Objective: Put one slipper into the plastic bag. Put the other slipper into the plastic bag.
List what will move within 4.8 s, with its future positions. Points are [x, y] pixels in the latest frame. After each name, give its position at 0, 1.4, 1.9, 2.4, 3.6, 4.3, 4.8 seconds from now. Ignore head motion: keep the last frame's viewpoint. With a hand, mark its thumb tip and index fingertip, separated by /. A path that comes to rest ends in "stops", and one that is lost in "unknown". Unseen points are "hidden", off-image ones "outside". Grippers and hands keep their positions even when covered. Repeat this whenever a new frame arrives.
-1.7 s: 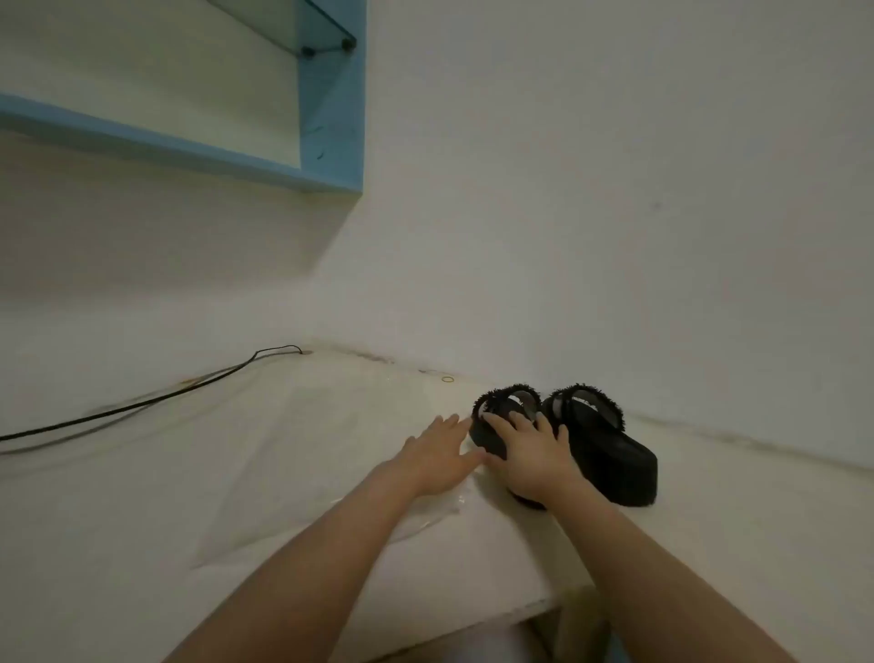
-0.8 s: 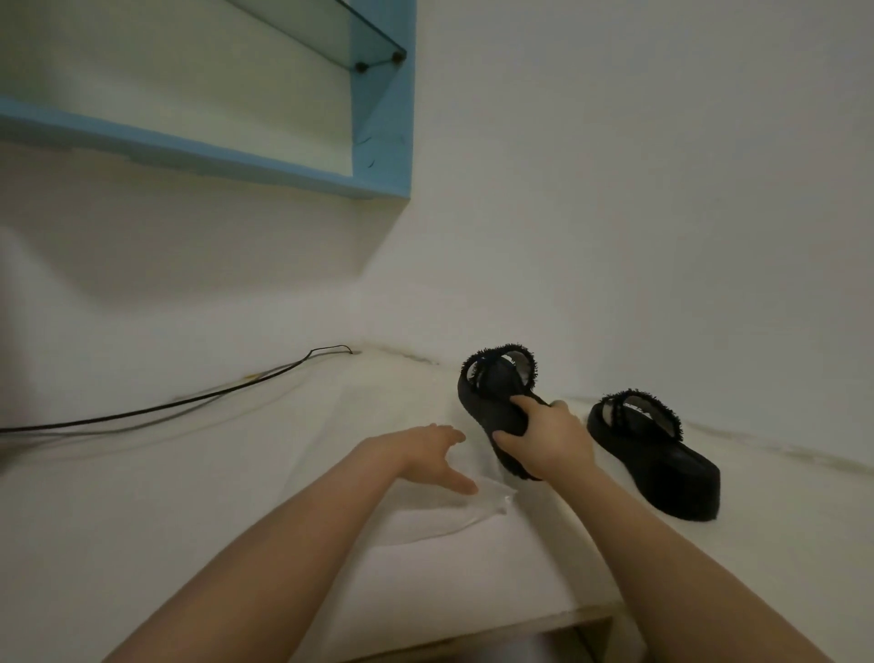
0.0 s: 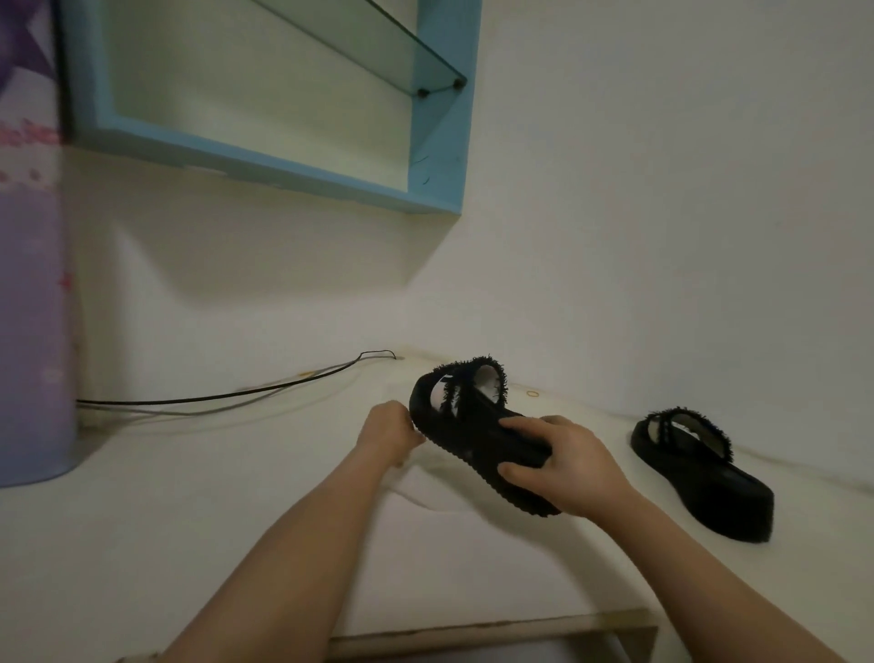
black platform slipper: [481, 435] [461, 459] [396, 414] [384, 421] [392, 402] stops
black platform slipper: [705, 476] [705, 476] [705, 476] [705, 476] [705, 476] [705, 476] [691, 460]
translucent plastic zip bag: [417, 458] [446, 421] [435, 416] [420, 418] stops
left hand: [415, 435]/[411, 444] [456, 394]/[450, 404] [436, 409]/[427, 420] [420, 409]/[432, 409] [495, 406]/[502, 396] [702, 436]/[703, 440] [673, 438]/[673, 455]
right hand: [501, 465]/[497, 418] [456, 482]/[459, 437] [402, 440]/[412, 425] [391, 470]/[421, 428] [445, 447]/[441, 432] [681, 459]/[685, 446] [681, 475]/[703, 455]

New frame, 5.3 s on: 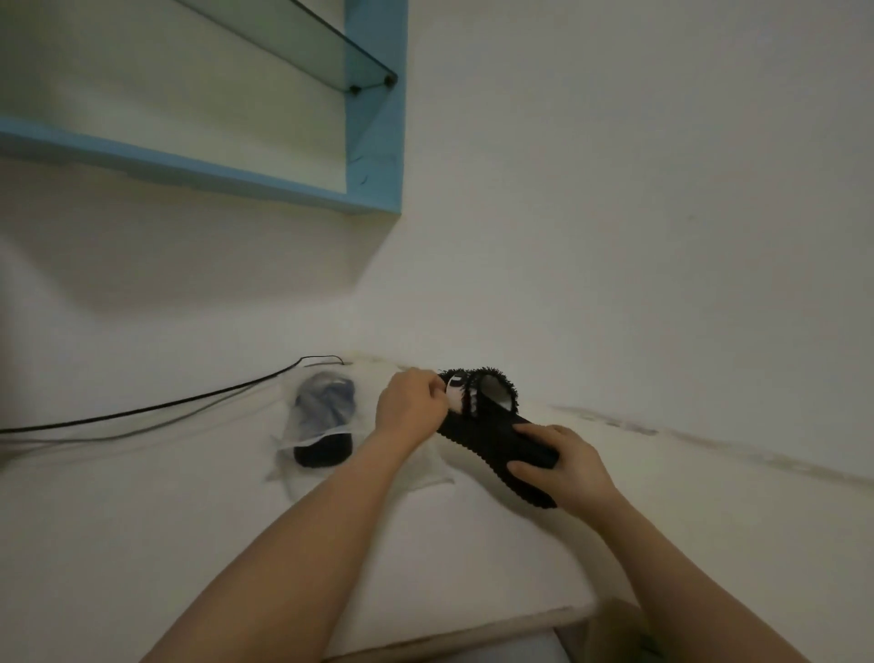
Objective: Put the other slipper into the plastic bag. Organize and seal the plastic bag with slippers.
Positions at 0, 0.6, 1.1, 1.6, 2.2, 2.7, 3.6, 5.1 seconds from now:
black platform slipper: [494, 435] [445, 494] [447, 480] [400, 450] [408, 441] [407, 443] [397, 443] [364, 416]
translucent plastic zip bag: [358, 431] [343, 419] [340, 403] [336, 401] [340, 411] [356, 423] [341, 426] [340, 430]
left hand: [430, 392]/[443, 396] [330, 447]/[355, 426] [382, 410]/[372, 426] [381, 387]/[375, 406] [374, 447]/[375, 440] [363, 477]/[369, 470] [373, 439]/[377, 432] [362, 452]/[378, 438]
right hand: [508, 466]/[510, 429] [512, 530]/[489, 488] [475, 509]/[475, 473] [388, 477]/[404, 448] [385, 459]/[410, 452] [392, 463]/[417, 454] [373, 471]/[402, 449] [366, 451]/[377, 445]

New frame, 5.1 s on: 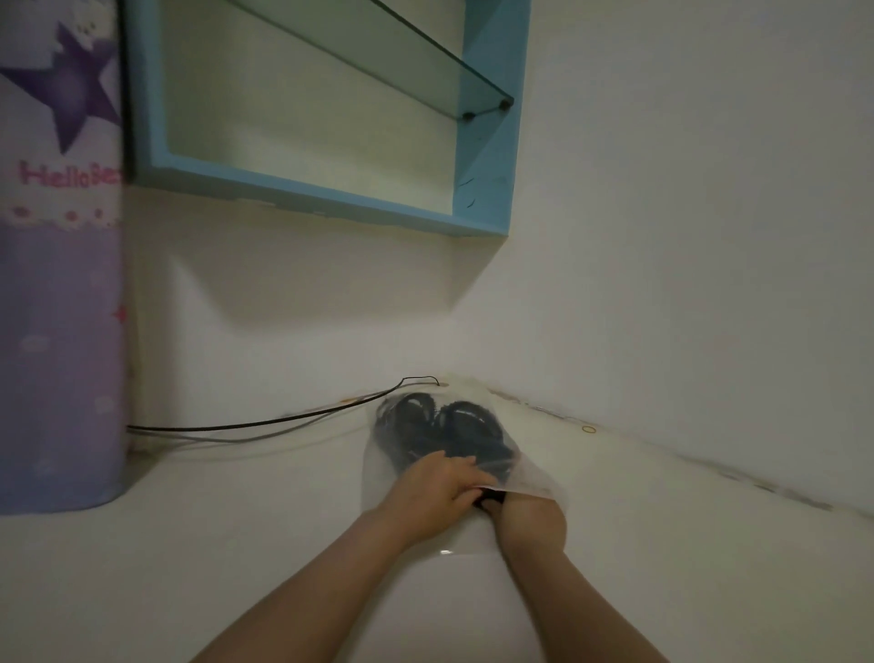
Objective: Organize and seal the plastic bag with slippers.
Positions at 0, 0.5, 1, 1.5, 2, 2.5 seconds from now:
left hand: [479, 486]/[494, 473] [372, 541]/[353, 535] [357, 534]/[357, 541] [351, 533]/[353, 530] [344, 510]/[343, 537] [333, 528]/[338, 540]
right hand: [479, 484]/[488, 478] [416, 532]/[412, 496] [367, 546]/[377, 514] [353, 599]/[375, 585] [471, 563]/[466, 549] [577, 525]/[561, 514]

